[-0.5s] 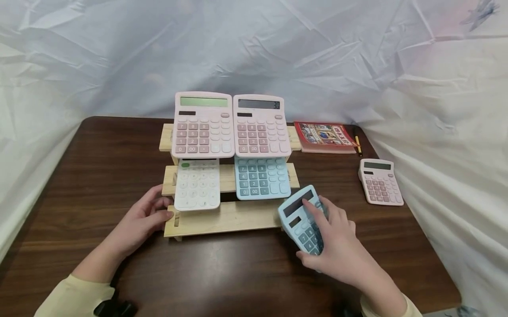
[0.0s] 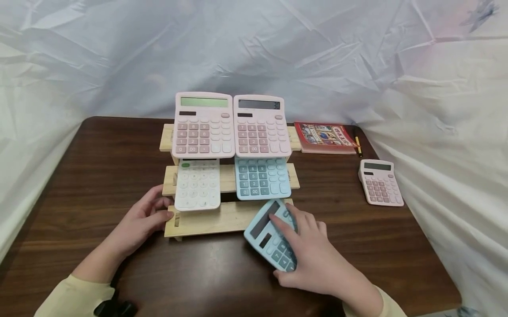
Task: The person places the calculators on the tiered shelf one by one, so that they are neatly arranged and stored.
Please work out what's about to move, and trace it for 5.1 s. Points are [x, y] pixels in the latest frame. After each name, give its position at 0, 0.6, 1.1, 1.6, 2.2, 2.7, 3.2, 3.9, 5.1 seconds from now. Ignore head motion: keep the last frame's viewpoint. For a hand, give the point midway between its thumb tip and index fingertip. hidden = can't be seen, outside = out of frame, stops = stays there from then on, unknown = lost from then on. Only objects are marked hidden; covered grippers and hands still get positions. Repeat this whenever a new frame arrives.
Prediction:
blue calculator: [280, 240] [252, 228] [242, 228] [231, 226] [219, 221] [210, 217] stops
right hand: [273, 245] [246, 233] [240, 244] [236, 246] [227, 246] [220, 242] [217, 241] [237, 243] [355, 176]

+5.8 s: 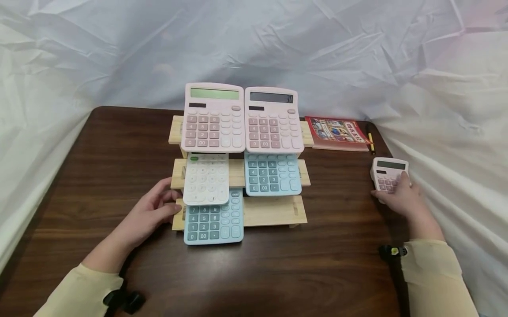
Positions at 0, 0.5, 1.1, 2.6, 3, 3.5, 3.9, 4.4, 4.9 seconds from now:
pink calculator: [392, 180] [389, 184] [382, 182] [344, 203] [338, 217] [317, 237] [301, 231] [288, 222] [281, 218]
right hand: [393, 182] [389, 187] [381, 184] [342, 209] [337, 227] [317, 248] [301, 240] [287, 229] [278, 225]

